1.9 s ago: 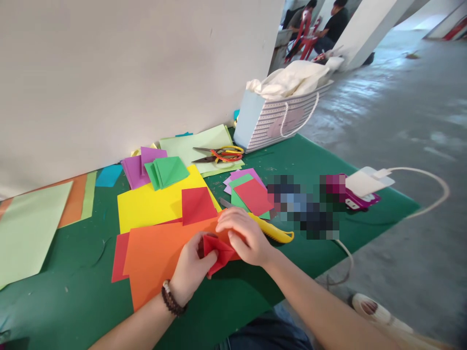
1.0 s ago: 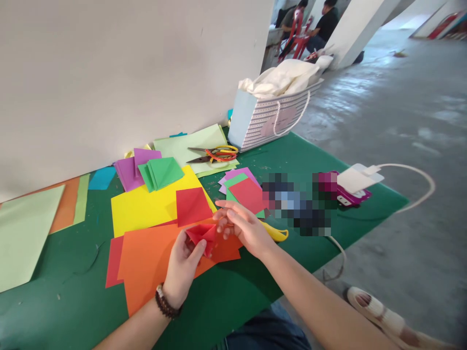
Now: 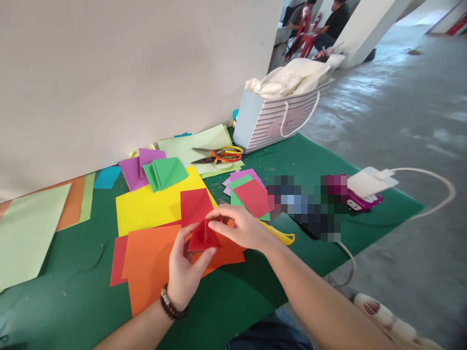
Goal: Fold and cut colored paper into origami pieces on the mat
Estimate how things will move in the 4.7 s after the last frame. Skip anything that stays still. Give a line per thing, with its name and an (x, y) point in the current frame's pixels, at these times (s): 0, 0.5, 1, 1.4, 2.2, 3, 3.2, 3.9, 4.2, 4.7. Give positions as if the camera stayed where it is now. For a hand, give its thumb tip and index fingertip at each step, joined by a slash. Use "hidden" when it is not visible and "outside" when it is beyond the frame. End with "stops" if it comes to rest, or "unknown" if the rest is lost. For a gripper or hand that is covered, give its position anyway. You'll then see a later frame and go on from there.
small red origami piece: (204, 237) (211, 240) (213, 249) (211, 259) (208, 235) (203, 236) (200, 236) (223, 167) (202, 191) (210, 184)
left hand: (212, 247)/(198, 228) (209, 242)/(206, 233) (207, 242)/(207, 246) (202, 240)/(198, 257) (209, 242)/(203, 221) (202, 235)/(195, 216) (204, 237)/(196, 218) (201, 242)/(197, 226) (213, 249)/(203, 215) (222, 265)/(223, 246)
right hand: (210, 222)/(208, 222) (213, 233)/(217, 234) (213, 237)/(218, 242) (211, 245)/(210, 249) (219, 227)/(215, 232) (211, 241)/(204, 233) (210, 243)/(200, 239) (224, 171)/(223, 163) (211, 196)/(207, 188) (217, 183)/(212, 172)

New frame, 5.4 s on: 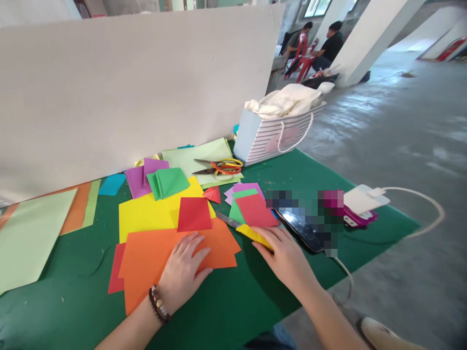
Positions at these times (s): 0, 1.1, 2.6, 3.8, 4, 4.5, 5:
folded red paper square: (194, 214) (192, 217) (216, 264) (170, 181) stops
flat red paper square: (255, 211) (255, 211) (255, 211) (255, 211) (255, 211) (248, 210) (275, 209)
left hand: (208, 266)/(211, 252) (181, 224)/(184, 219) (201, 274)/(198, 257) (194, 285)/(203, 272) (198, 284)/(206, 271) (199, 283)/(208, 271) (195, 280)/(207, 274)
right hand: (258, 242)/(252, 229) (253, 242)/(248, 235) (229, 264)/(223, 254) (204, 201)/(201, 190) (263, 208)/(264, 196) (251, 225)/(240, 213) (247, 218)/(236, 215)

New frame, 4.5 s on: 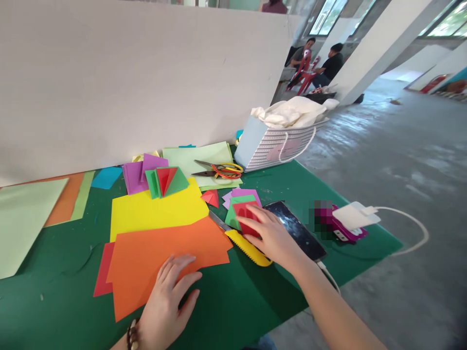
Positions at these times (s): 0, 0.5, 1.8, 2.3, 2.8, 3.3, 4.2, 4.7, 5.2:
flat red paper square: (247, 216) (273, 218) (273, 223) stops
orange paper strip: (166, 262) (167, 269) (181, 335) (179, 318) (174, 306) (170, 301) (170, 300) (169, 298) (172, 301)
left hand: (192, 288)/(202, 276) (188, 284)/(200, 279) outside outside/(225, 334) (202, 349)/(218, 324) (201, 337)/(216, 316) (202, 334)/(216, 316) stops
right hand: (247, 231)/(237, 219) (244, 224)/(233, 220) (256, 337)/(241, 335) (234, 303)/(227, 283) (233, 304)/(228, 282) (237, 321)/(225, 310) (235, 321)/(224, 309) (236, 323)/(226, 309) (239, 322)/(228, 312)

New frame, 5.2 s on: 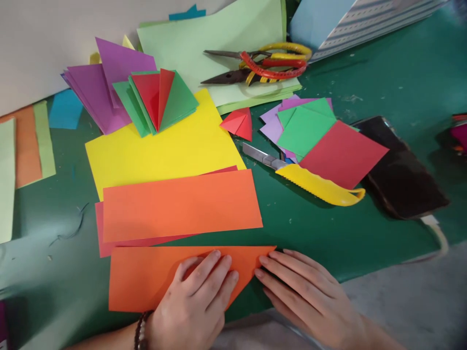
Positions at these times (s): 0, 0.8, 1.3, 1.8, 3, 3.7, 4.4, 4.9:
right hand: (269, 283)/(256, 274) (268, 283)/(254, 271) (289, 275)/(271, 266) (299, 268)/(279, 261) (287, 239)/(279, 236) (266, 250)/(269, 253) (273, 252)/(276, 265) (289, 240)/(296, 263)

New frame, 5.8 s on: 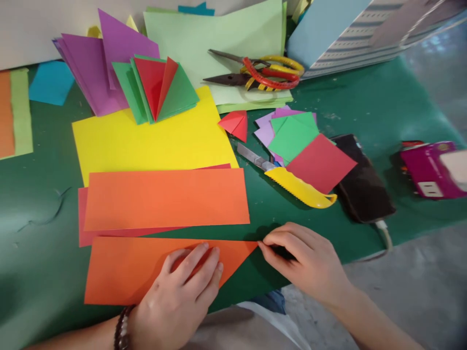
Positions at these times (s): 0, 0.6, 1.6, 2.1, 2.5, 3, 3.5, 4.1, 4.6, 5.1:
orange paper strip: (161, 270) (161, 271) (161, 271) (159, 271) (157, 272) (158, 270) (150, 271) (154, 271) (155, 269) (160, 268)
left hand: (211, 291)/(220, 269) (210, 292)/(221, 269) (210, 291)/(220, 268) (210, 291)/(221, 267) (212, 291)/(221, 265) (211, 293)/(221, 268) (206, 280)/(216, 255) (208, 283)/(217, 257) (207, 283)/(217, 258) (205, 282)/(216, 260)
right hand: (265, 240)/(267, 248) (258, 248)/(262, 261) (261, 246)/(266, 258) (257, 251)/(264, 267) (255, 253)/(259, 268) (265, 256)/(262, 250) (253, 232)/(251, 233) (236, 255)/(234, 264) (232, 262)/(230, 273) (213, 296)/(212, 306)

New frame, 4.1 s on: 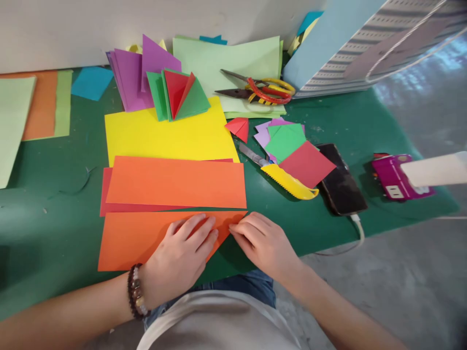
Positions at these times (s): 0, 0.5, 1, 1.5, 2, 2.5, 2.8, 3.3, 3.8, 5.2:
orange paper strip: (163, 240) (164, 240) (167, 241) (166, 241) (165, 241) (164, 240) (164, 240) (161, 240) (160, 238) (208, 254)
left hand: (209, 253)/(218, 234) (209, 253)/(218, 235) (206, 253)/(217, 237) (206, 252)/(216, 237) (206, 254)/(217, 238) (211, 261)/(215, 236) stops
right hand: (235, 230)/(232, 239) (230, 237)/(229, 246) (213, 266)/(211, 276) (230, 237)/(229, 243) (205, 278)/(203, 283) (221, 249)/(224, 260) (233, 234)/(233, 245) (250, 215)/(254, 229) (259, 209)/(262, 221) (294, 317)/(259, 324)

